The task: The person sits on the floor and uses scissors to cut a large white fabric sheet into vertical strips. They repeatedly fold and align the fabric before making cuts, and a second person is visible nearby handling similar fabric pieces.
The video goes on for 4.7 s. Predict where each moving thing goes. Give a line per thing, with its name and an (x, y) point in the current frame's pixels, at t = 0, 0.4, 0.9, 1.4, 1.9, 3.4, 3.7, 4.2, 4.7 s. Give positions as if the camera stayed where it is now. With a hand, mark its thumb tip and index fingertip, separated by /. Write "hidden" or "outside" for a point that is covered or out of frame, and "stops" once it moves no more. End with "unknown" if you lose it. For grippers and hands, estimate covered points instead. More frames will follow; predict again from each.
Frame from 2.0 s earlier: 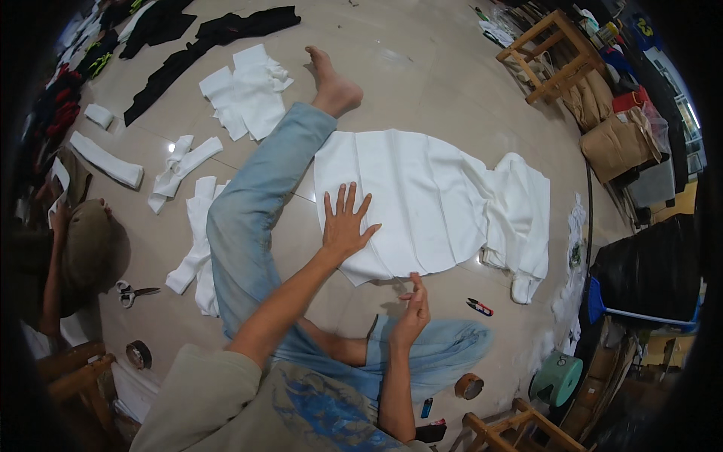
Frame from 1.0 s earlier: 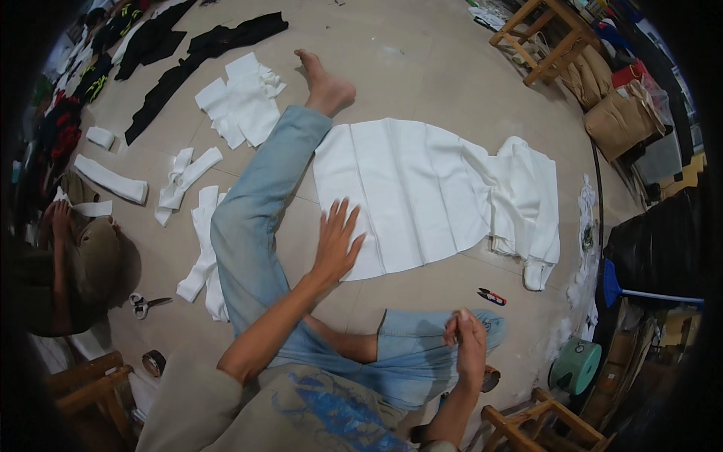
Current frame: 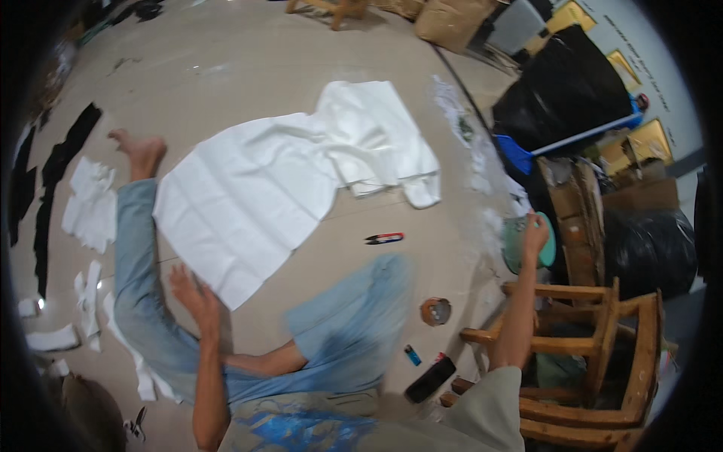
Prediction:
large white fabric sheet: (289, 175) (289, 175) (287, 184) (285, 189) (282, 185) (281, 187) stops
left hand: (203, 284)/(183, 265) (237, 282)/(213, 261) (238, 238)/(217, 216) (230, 220)/(214, 199) (234, 236)/(210, 214) (228, 226)/(212, 206) (223, 225)/(210, 205) unknown
right hand: (532, 213)/(533, 217) (302, 274)/(299, 271) (266, 262)/(270, 279) (279, 287)/(282, 306) (268, 274)/(271, 292) (249, 267)/(252, 286) (249, 270)/(263, 293) (256, 288)/(268, 310) (270, 268)/(277, 291)

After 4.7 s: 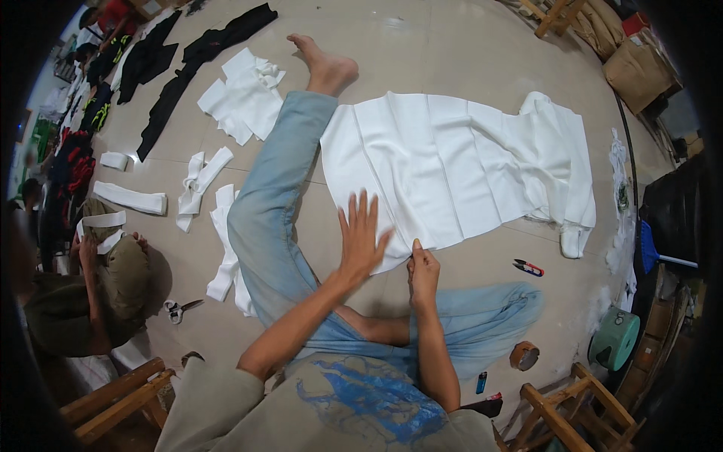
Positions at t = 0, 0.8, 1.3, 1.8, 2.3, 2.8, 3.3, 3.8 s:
left hand: (393, 230)/(376, 196) (400, 264)/(411, 248) (408, 247)/(416, 246) (415, 246)/(413, 243) stops
right hand: (420, 240)/(414, 264) (413, 248)/(407, 253) (408, 256)/(409, 255) (416, 252)/(411, 251) (416, 251)/(410, 252) (424, 255)/(419, 254) (417, 252)/(413, 252) (442, 255)/(432, 254)

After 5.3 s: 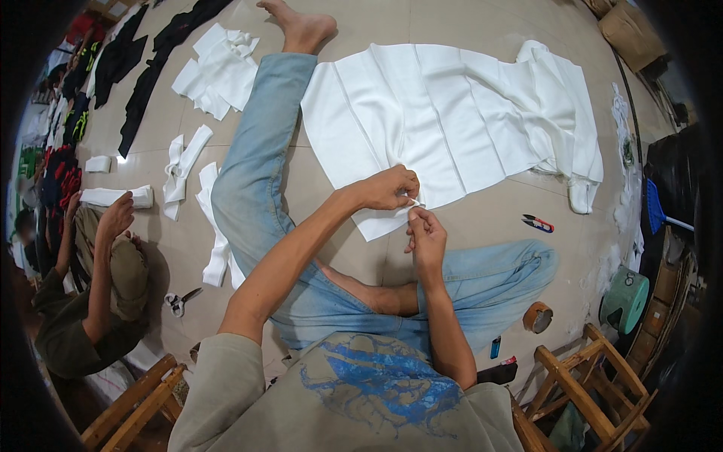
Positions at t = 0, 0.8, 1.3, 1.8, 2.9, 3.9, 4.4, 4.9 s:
thin white thread: hidden hidden hidden hidden (416, 206) (408, 257) (422, 274) (406, 238)
left hand: (408, 205)/(408, 201) (411, 206)/(409, 202) (413, 206)/(409, 200) (412, 208)/(408, 201) (404, 186)/(399, 150) (401, 187)/(392, 145) unknown
right hand: (413, 213)/(410, 214) (403, 216)/(399, 226) (409, 214)/(406, 215) (415, 216)/(410, 217) (427, 205)/(421, 210) (429, 275)/(429, 285) (434, 283)/(437, 302) (399, 245)/(410, 251)

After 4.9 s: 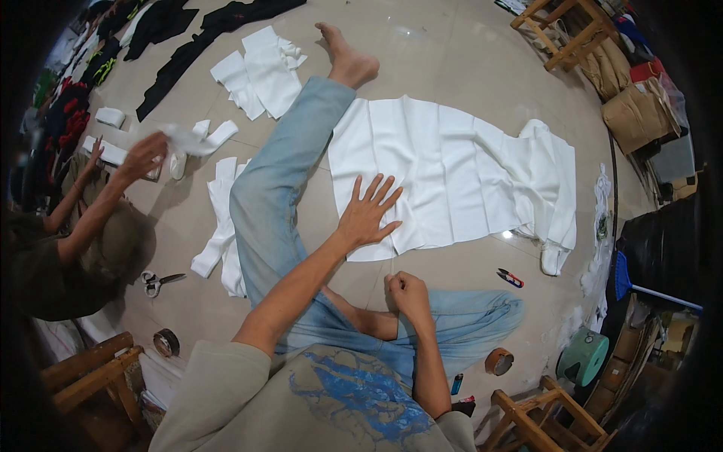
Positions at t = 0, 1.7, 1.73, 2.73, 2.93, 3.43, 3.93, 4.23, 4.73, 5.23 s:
thin white thread: (394, 271) (409, 253) (410, 255) (405, 258) (407, 258) (406, 255) (408, 263) (418, 299) (411, 249) (411, 325)
right hand: (387, 276)/(395, 284) (427, 248)/(412, 258) (433, 255)/(418, 265) (403, 261)/(409, 251) (405, 258)/(410, 253) (403, 253)/(407, 257) (429, 255)/(412, 270) (430, 288)/(420, 303) (419, 243)/(413, 255) (432, 317)/(423, 331)

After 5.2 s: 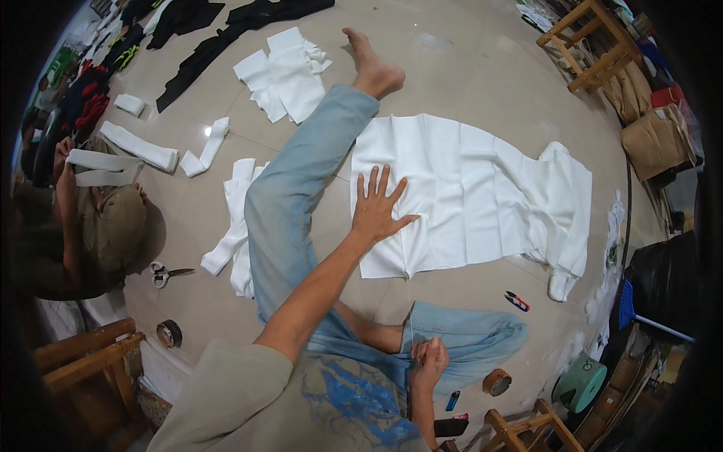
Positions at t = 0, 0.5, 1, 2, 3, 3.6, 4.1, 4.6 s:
thin white thread: (416, 341) (434, 276) (433, 327) (424, 324) (417, 293) (413, 302) (419, 297) (431, 299)
left hand: (416, 219)/(405, 180) (414, 216)/(402, 179) (416, 214)/(402, 179) (413, 211)/(407, 177) (414, 209)/(407, 178) (404, 199)/(398, 170) (416, 300)/(418, 283) (417, 294)/(417, 291)
right hand: (437, 335)/(426, 347) (434, 266)/(433, 271) (451, 316)/(437, 324) (445, 316)/(432, 333) (444, 286)/(429, 304) (425, 299)/(417, 291) (417, 295)/(422, 274) (446, 295)/(447, 290)

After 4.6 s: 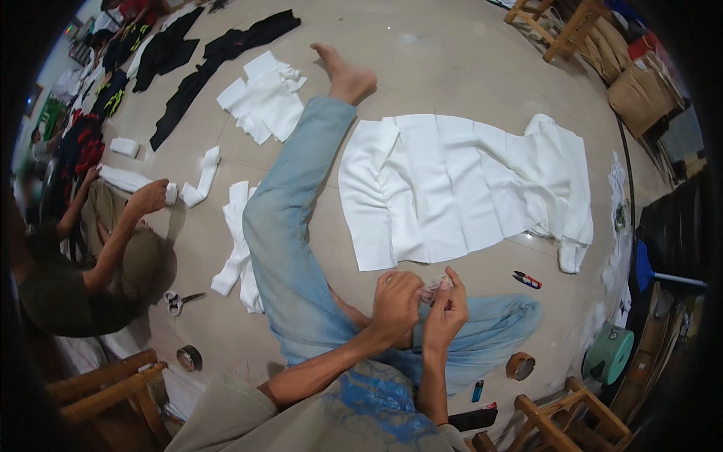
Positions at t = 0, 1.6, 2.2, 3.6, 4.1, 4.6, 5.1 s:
left hand: (417, 287)/(417, 283) (357, 261)/(352, 238) (309, 231)/(309, 220) (377, 136)/(372, 133) (375, 133)/(372, 134) (378, 184)/(367, 171) (380, 259)/(354, 214)
right hand: (447, 283)/(448, 278) (590, 342)/(609, 340) (619, 350)/(609, 361) (394, 258)/(399, 266) (403, 288)/(410, 299) (424, 257)/(427, 256) (442, 245)/(458, 227)

